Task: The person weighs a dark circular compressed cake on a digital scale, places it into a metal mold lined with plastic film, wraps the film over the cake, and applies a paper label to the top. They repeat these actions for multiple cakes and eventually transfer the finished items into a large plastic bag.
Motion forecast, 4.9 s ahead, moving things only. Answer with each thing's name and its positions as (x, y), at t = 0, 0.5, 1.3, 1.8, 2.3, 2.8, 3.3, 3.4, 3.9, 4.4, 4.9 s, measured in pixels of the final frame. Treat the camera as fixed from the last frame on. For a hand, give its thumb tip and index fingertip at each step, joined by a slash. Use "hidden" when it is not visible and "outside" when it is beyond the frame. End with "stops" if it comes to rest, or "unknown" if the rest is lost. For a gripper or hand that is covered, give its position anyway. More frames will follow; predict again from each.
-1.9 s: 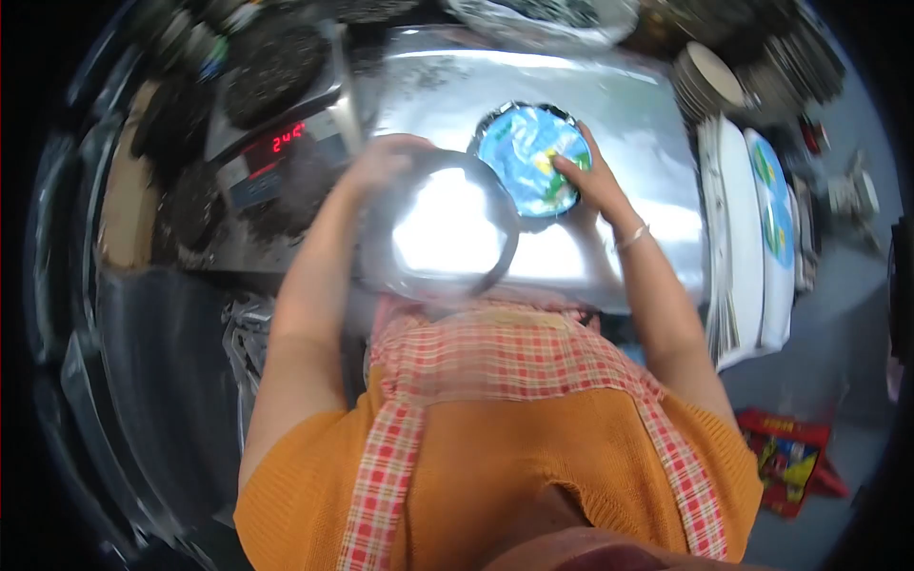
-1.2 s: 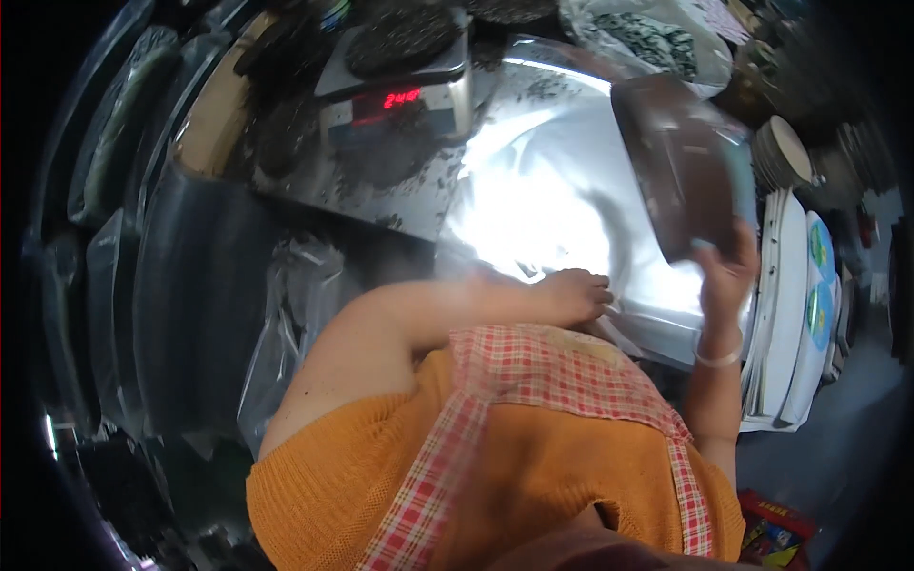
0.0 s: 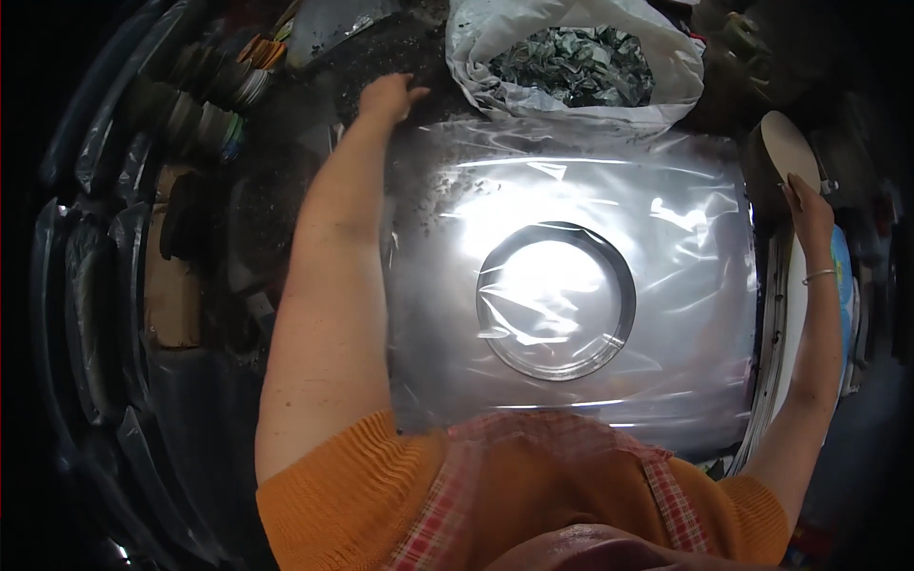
clear plastic film sheet: (564, 285) (564, 285) (564, 285) (564, 285) (564, 285) (564, 285) (564, 285) (570, 279) (540, 289) (561, 271) (567, 282)
round cardboard disc: (790, 154) (501, 344) (501, 344) (501, 344) hidden hidden hidden hidden hidden hidden hidden
dark round pressed cake: (271, 210) (271, 210) (273, 206) (447, 139) (714, 231) (715, 248) (551, 259) (551, 266) (535, 284) (563, 299) (570, 302)
dark round pressed cake: hidden hidden hidden hidden (563, 309) (545, 261) hidden hidden hidden hidden hidden
left hand: (426, 91)/(408, 77) (158, 155)/(150, 151) (229, 302)/(216, 293) (237, 233)/(197, 241) (547, 352)/(581, 327) (574, 306)/(597, 259) (576, 316)/(603, 246) (571, 314)/(594, 249) (551, 474)/(558, 431) (545, 304)/(539, 282) (550, 261)/(566, 239)
right hand: (790, 187)/(793, 174) (646, 341)/(634, 322) (314, 226)/(273, 205) (507, 136)/(495, 127) (722, 270)/(726, 241) (702, 294)/(707, 271) (612, 340)/(589, 303) (730, 302)/(728, 269) (554, 330)/(573, 267) (556, 313)/(579, 256) (571, 294)/(605, 249)

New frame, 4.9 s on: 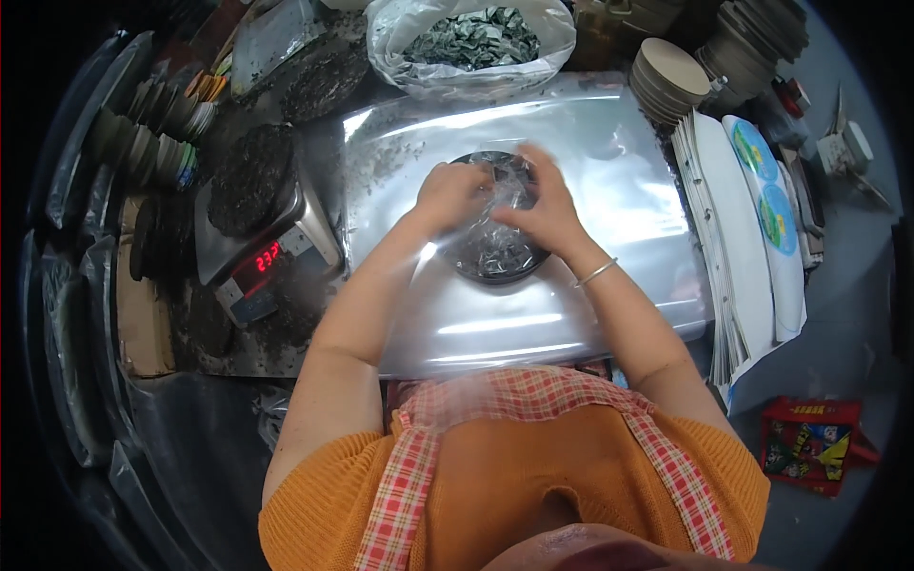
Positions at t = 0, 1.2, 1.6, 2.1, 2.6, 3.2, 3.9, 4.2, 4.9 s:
metal ring mold: (497, 217) (497, 217) (497, 217) (497, 217) (497, 217) (414, 284) (583, 240) (578, 362) (511, 225)
clear plastic film sheet: hidden hidden hidden hidden hidden (515, 265) (488, 264) (518, 248) (512, 237)
dark round pressed cake: (497, 214) (497, 221) (497, 221) (497, 221) (497, 221) (603, 95) hidden hidden hidden
round blue paper label: (775, 218) (784, 217) (782, 217) (717, 237) (492, 221) (591, 127) hidden hidden hidden
left hand: (476, 195)/(485, 175) (484, 221)/(493, 199) (470, 221)/(487, 197) (502, 220)/(511, 194) (417, 178)/(415, 160) (434, 268)/(446, 238) (535, 366)/(543, 350) (514, 279)/(511, 284) (354, 90)/(341, 72)
right hand: (495, 205)/(513, 161) (751, 218)/(756, 216) (764, 231)/(765, 232) (706, 239)/(709, 217) (467, 233)/(463, 184) (578, 174)/(597, 123) (651, 279)/(644, 266) (700, 365)/(680, 330) (678, 91)/(681, 74)

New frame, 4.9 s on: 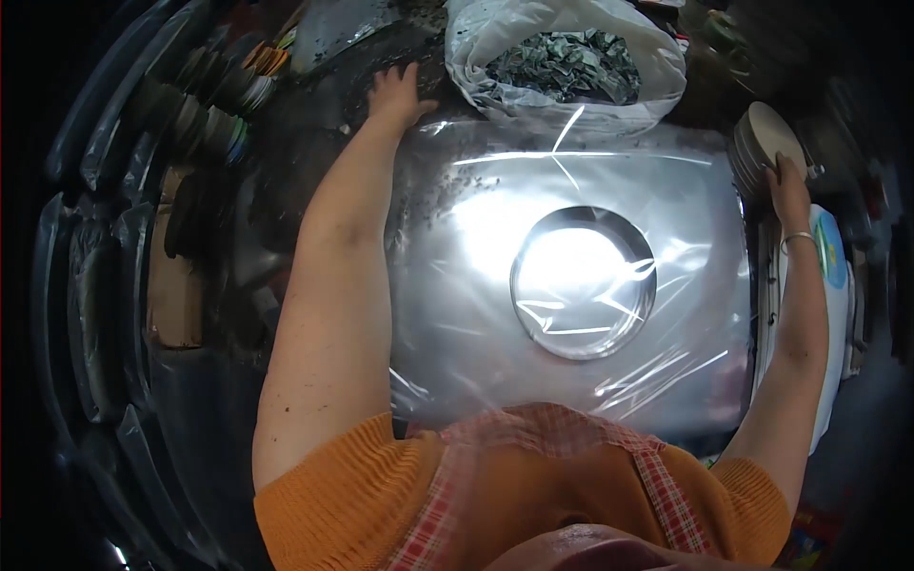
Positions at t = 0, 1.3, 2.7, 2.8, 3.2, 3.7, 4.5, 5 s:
round cardboard disc: (775, 140) hidden (584, 487) (584, 487) hidden hidden hidden hidden
dark round pressed cake: (308, 178) (308, 178) (653, 268) (691, 212) (740, 212) (580, 242) (587, 271) (595, 287)
dark round pressed cake: hidden hidden (607, 233) (556, 255) (590, 272) hidden hidden hidden
left hand: (432, 94)/(418, 70) (235, 306)/(225, 298) (540, 233)/(563, 230) (488, 253)/(512, 239) (616, 315)/(619, 260) (587, 230)/(586, 177) (613, 450)/(644, 371) (569, 304)/(563, 282)
right hand: (775, 168)/(782, 149) (353, 234)/(314, 202) (712, 296)/(725, 242) (758, 278)/(761, 243) (763, 269)/(767, 243) (639, 274)/(646, 239) (603, 300)/(621, 271) (590, 283)/(611, 234)

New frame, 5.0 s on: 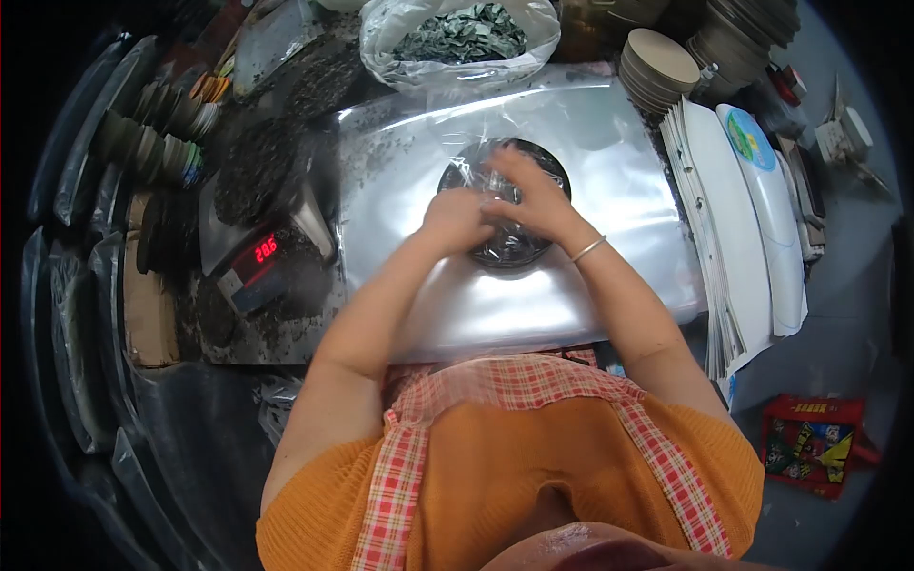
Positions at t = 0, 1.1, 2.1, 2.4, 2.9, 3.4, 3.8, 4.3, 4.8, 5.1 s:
metal ring mold: (504, 204) (504, 204) (504, 204) (504, 204) (504, 204) (504, 204) (502, 208) (417, 264) (445, 217) (516, 334)
clear plastic film sheet: hidden hidden hidden hidden hidden hidden hidden (480, 265) (494, 239) (499, 220)
dark round pressed cake: (504, 200) (496, 206) (496, 206) (496, 206) (496, 206) (496, 206) (496, 206) (513, 131) hidden hidden
round blue paper label: (748, 140) (748, 140) (748, 140) (754, 141) (737, 118) (495, 198) (497, 200) (516, 138) hidden hidden
small sachet: hidden (516, 49) (519, 198) hidden hidden hidden hidden hidden hidden hidden
left hand: (488, 225)/(479, 209) (492, 226)/(492, 189) (490, 221)/(492, 194) (484, 218)/(495, 200) (487, 219)/(496, 201) (497, 208)/(482, 194) (449, 175)/(449, 148) (384, 221)/(391, 193) (527, 349)/(534, 340) (492, 241)/(488, 249)
right hand: (497, 196)/(506, 152) (509, 55)/(507, 46) (553, 177)/(549, 161) (734, 151)/(737, 150) (756, 137)/(757, 136) (528, 221)/(513, 189) (464, 236)/(458, 192) (552, 147)/(558, 109) (497, 268)/(497, 247) (574, 348)/(580, 317)

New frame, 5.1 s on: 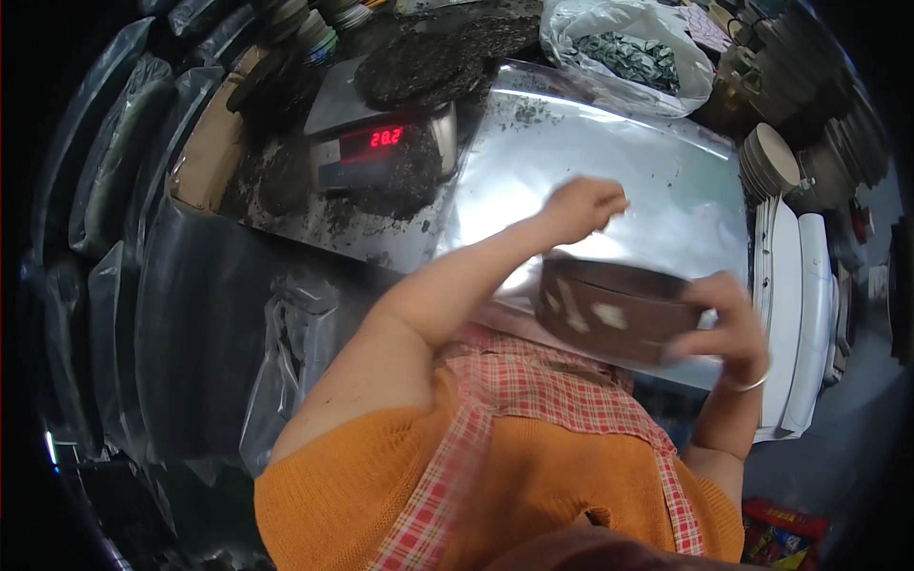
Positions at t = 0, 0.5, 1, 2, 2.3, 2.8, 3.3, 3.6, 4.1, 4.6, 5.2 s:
metal ring mold: (617, 310) (616, 210) stops
round cardboard disc: (775, 154) (784, 167) (655, 184) hidden hidden (612, 199) stops
dark round pressed cake: (417, 69) (417, 69) (417, 69) outside (449, 20) (600, 93) (614, 115) (616, 124) (644, 123) (540, 101) (539, 73)
dark round pressed cake: hidden hidden hidden (252, 75) (252, 75) (264, 83) (248, 132) (243, 139) (211, 118) (245, 136) (335, 56)
left hand: (619, 227)/(608, 234) (540, 203)/(541, 179) (306, 201)/(289, 179) (299, 68)/(286, 60) (356, 31)/(351, 17) (286, 101)/(293, 67) (262, 162)/(267, 122) (245, 142)/(244, 121) (199, 140)/(195, 121) (243, 142)/(239, 131) (312, 96)/(311, 75)
right hand: (670, 336)/(681, 314) (774, 171)/(782, 165) (705, 215)/(699, 194) outside outside/(486, 2) (640, 85)/(627, 83) (659, 115)/(643, 109) (670, 125)/(654, 116) (683, 134)/(681, 132) (597, 84)/(596, 77) (593, 70)/(591, 69)

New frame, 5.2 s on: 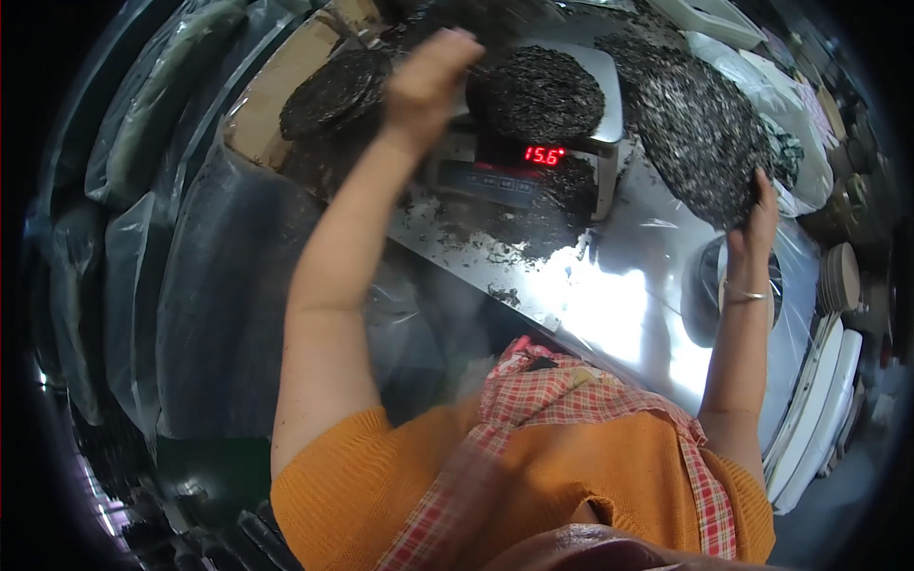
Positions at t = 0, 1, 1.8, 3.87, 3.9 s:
clear plastic film sheet: (678, 278) (678, 278) (678, 278) (723, 262) (717, 266)
dark round pressed cake: (700, 138) (791, 172) (825, 313) (738, 272) (732, 273)
dark round pressed cake: (471, 29) (556, 85) stops
left hand: (461, 79)/(470, 51) (605, 126)/(551, 74) (726, 274)/(744, 231) (703, 290)/(718, 240) (706, 292)/(716, 246)
right hand: (757, 168)/(751, 160) (779, 202)/(783, 173) (819, 344)/(821, 336) (735, 302)/(737, 283) (735, 307)/(738, 284)

